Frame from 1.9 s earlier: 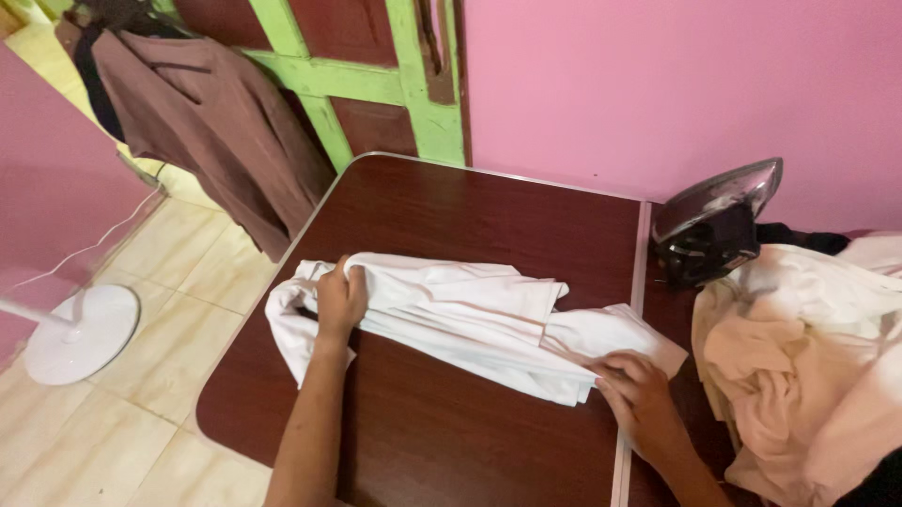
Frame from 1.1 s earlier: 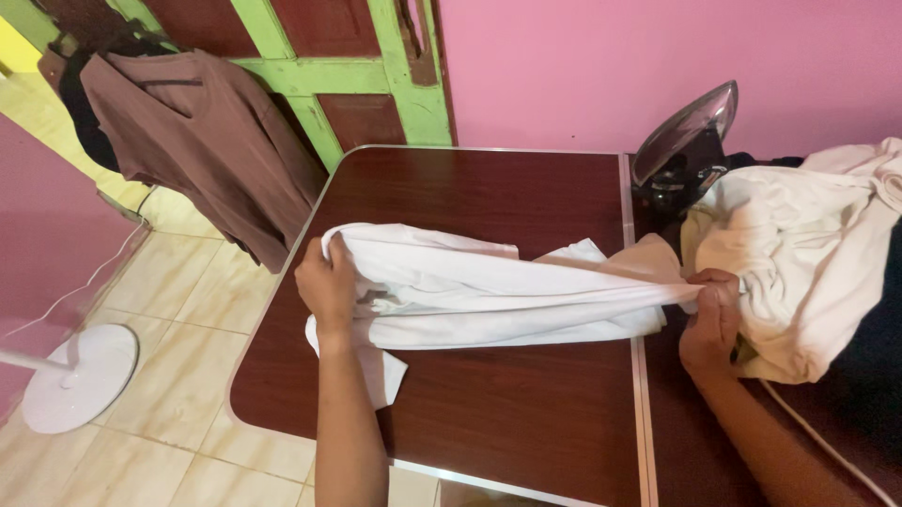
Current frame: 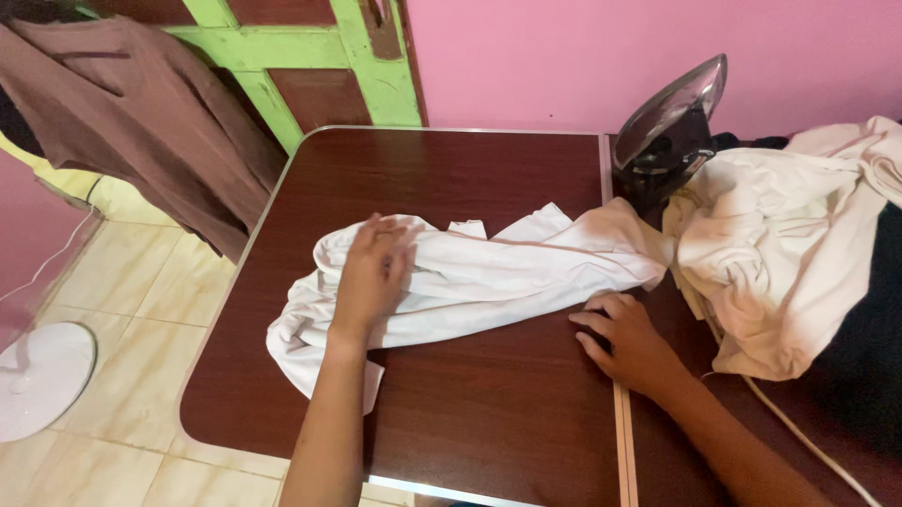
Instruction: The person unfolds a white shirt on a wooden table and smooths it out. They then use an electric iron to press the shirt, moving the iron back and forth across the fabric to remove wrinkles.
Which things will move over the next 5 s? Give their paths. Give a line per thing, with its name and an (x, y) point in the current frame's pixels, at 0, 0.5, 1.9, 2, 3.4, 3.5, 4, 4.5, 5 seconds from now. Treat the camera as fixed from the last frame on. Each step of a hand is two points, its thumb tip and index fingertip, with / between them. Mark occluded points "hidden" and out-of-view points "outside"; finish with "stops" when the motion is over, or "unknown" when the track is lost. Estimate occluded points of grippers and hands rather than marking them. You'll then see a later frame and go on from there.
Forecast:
white T-shirt: (465, 284) (485, 302) (472, 270) (471, 274) (451, 253) (454, 255) (445, 259) (425, 250) (422, 252)
left hand: (410, 250)/(415, 228) (496, 313)/(486, 276) (378, 153)/(368, 123) (401, 202)/(397, 169) (382, 306)/(387, 280) (387, 303)/(393, 285) (378, 299)/(375, 292) (435, 321)/(409, 305) (428, 325)/(417, 318)
right hand: (583, 339)/(573, 318) (586, 339)/(580, 293) (615, 303)/(623, 283) (604, 309)/(612, 298) (612, 327)/(619, 306) (610, 323)/(617, 304) (571, 353)/(566, 340) (433, 307)/(437, 276) (473, 239)/(485, 229)

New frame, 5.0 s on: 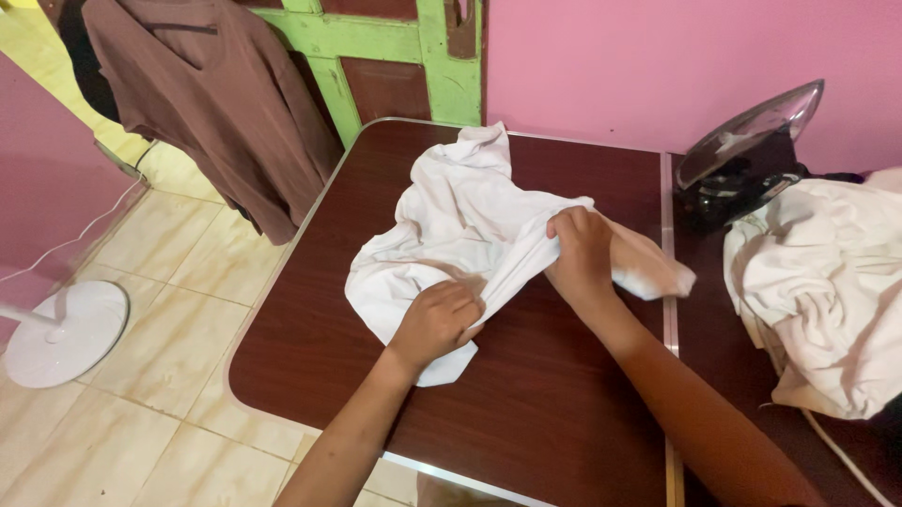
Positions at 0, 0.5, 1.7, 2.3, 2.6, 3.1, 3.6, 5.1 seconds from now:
white T-shirt: (486, 246) (509, 267) (510, 332) (483, 329) (464, 333) (480, 333) (498, 324) (487, 310)
left hand: (485, 319)/(476, 311) (450, 295)/(446, 279) (395, 353)/(407, 328) (375, 263)/(350, 234) (358, 284)/(328, 252) (467, 247)/(443, 216) (584, 247)/(600, 209) (652, 221)/(662, 213)
right hand: (535, 241)/(550, 232) (699, 295)/(687, 281) (681, 419)/(658, 386) (620, 365)/(630, 312) (606, 356)/(640, 310) (630, 269)/(656, 244) (658, 265)/(670, 260) (670, 295)/(686, 278)

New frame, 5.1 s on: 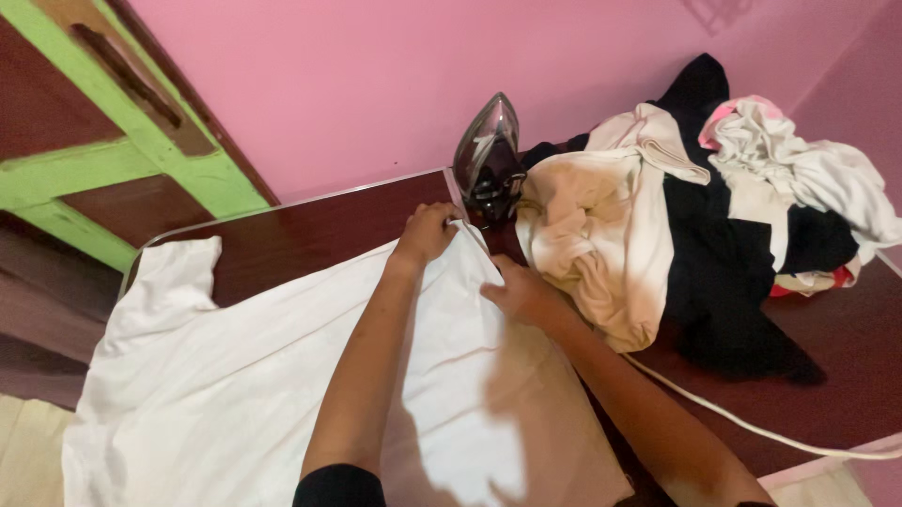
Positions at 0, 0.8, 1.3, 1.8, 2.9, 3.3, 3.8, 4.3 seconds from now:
white T-shirt: (338, 380) (323, 388) (319, 394) (327, 401) (345, 384) (352, 393) (350, 411) (338, 411)
left hand: (453, 229)/(459, 219) (472, 225)/(464, 217) (447, 225)/(447, 214) (425, 245)/(430, 235) (457, 209)/(452, 213) (442, 226)/(446, 222) (285, 344)/(242, 326) (224, 356)/(175, 344)
right hand: (487, 290)/(495, 268) (574, 418)/(580, 411) (592, 445)/(592, 455) (629, 429)/(627, 448) (636, 429)/(649, 444) (595, 422)/(606, 385) (402, 293)/(409, 255) (429, 288)/(448, 242)

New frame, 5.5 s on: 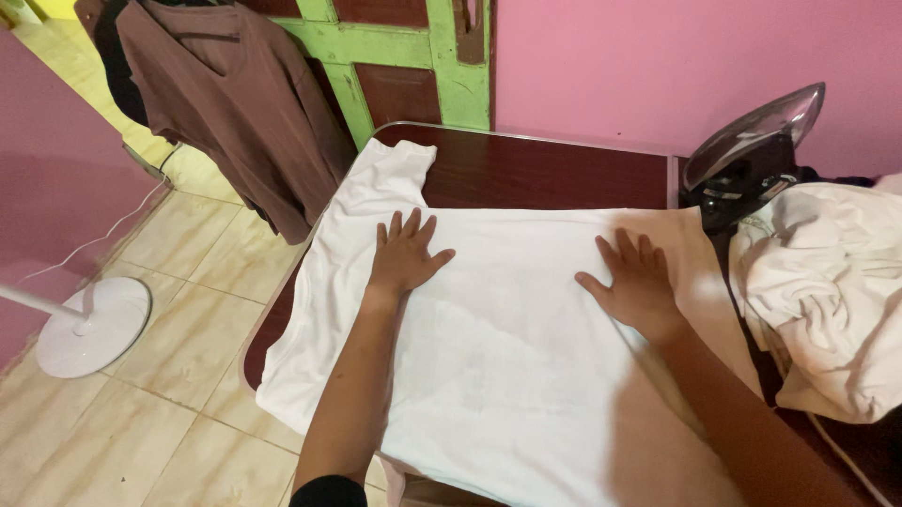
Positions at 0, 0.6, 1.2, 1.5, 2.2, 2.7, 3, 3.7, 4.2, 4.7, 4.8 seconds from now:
black and chrome electric iron: (747, 161) (747, 161) (747, 161) (747, 161) (785, 117) (694, 182) (648, 266) (634, 276) (645, 248) (651, 278) (649, 273)
left hand: (452, 254)/(430, 217) (462, 259)/(429, 210) (468, 246)/(440, 201) (471, 248)/(455, 215) (477, 249)/(457, 210) (477, 247)/(456, 209) (476, 249)/(456, 210) (571, 253)/(548, 201) (584, 291)/(551, 210) stops
right hand: (577, 277)/(601, 235) (507, 254)/(519, 220) (621, 263)/(635, 243) (741, 240)/(776, 248) (780, 113)/(791, 115) (686, 166)/(703, 179) (617, 242)/(650, 255) (627, 241)/(622, 206) (640, 209)/(641, 177) (645, 253)/(629, 222) (646, 245)/(631, 215)

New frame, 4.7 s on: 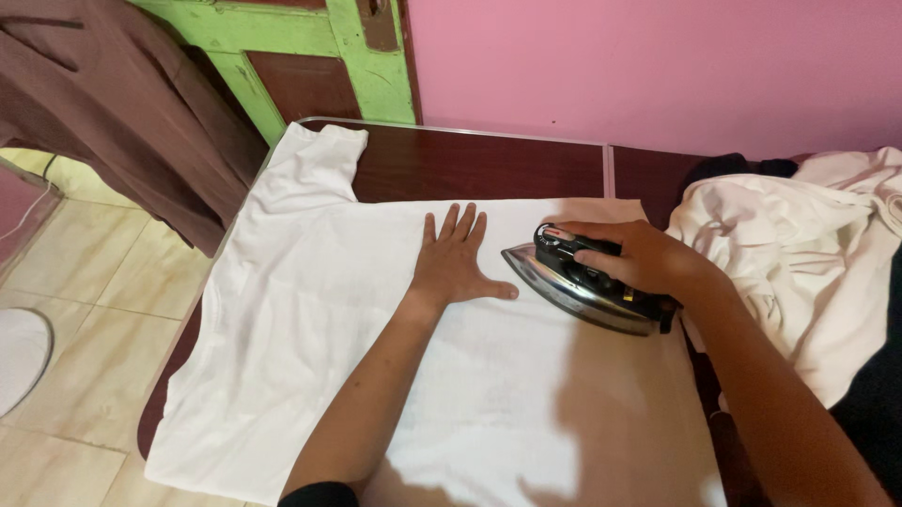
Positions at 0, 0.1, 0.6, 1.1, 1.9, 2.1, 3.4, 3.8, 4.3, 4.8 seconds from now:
black and chrome electric iron: (585, 282) (584, 277) (585, 263) (584, 263) (579, 234) (584, 238) (583, 256) (570, 260) (538, 240) (534, 241)
left hand: (515, 302)/(477, 214) (515, 302)/(476, 214) (515, 302)/(476, 214) (513, 303)/(478, 215) (508, 276)/(466, 210) (507, 277)/(464, 209) (498, 273)/(461, 209) (496, 273)/(458, 208) (496, 277)/(450, 205) (480, 274)/(440, 204)
right hand: (576, 259)/(560, 227) (576, 251)/(561, 219) (563, 227)/(553, 193) (567, 229)/(557, 196) (573, 192)/(577, 163) (576, 194)/(579, 165) (572, 222)/(564, 191) (559, 226)/(549, 194) (523, 205)/(519, 174) (520, 207)/(516, 176)

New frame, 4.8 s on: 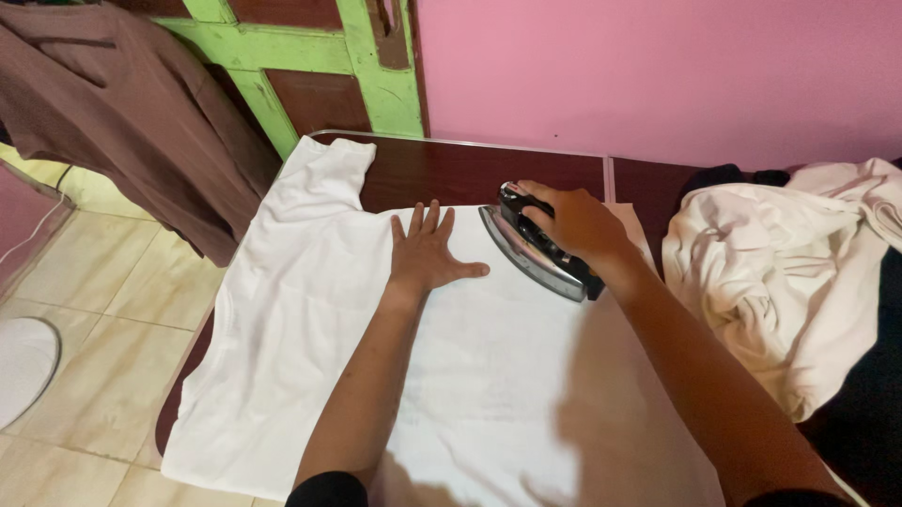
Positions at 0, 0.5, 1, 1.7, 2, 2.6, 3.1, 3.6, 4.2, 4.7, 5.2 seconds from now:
black and chrome electric iron: (541, 245) (554, 269) (572, 251) (571, 304) (572, 271) (569, 279) (577, 246) (604, 247) (615, 250) (625, 253) (649, 249)
left hand: (488, 278)/(448, 210) (480, 279)/(443, 206) (473, 251)/(445, 208) (467, 249)/(445, 209) (467, 248)/(445, 210) (466, 249)/(444, 209) (466, 248)/(444, 209) (465, 245)/(443, 208) (465, 247)/(445, 208) (458, 247)/(438, 208) (518, 245)/(502, 209)
right hand: (528, 213)/(524, 183) (530, 240)/(511, 212) (560, 214)/(558, 183) (559, 295)/(528, 271) (557, 241)/(548, 209) (558, 261)/(536, 234) (566, 210)/(567, 179) (596, 203)/(604, 177) (611, 205)/(614, 180) (622, 209)/(629, 182) (646, 201)/(655, 171)

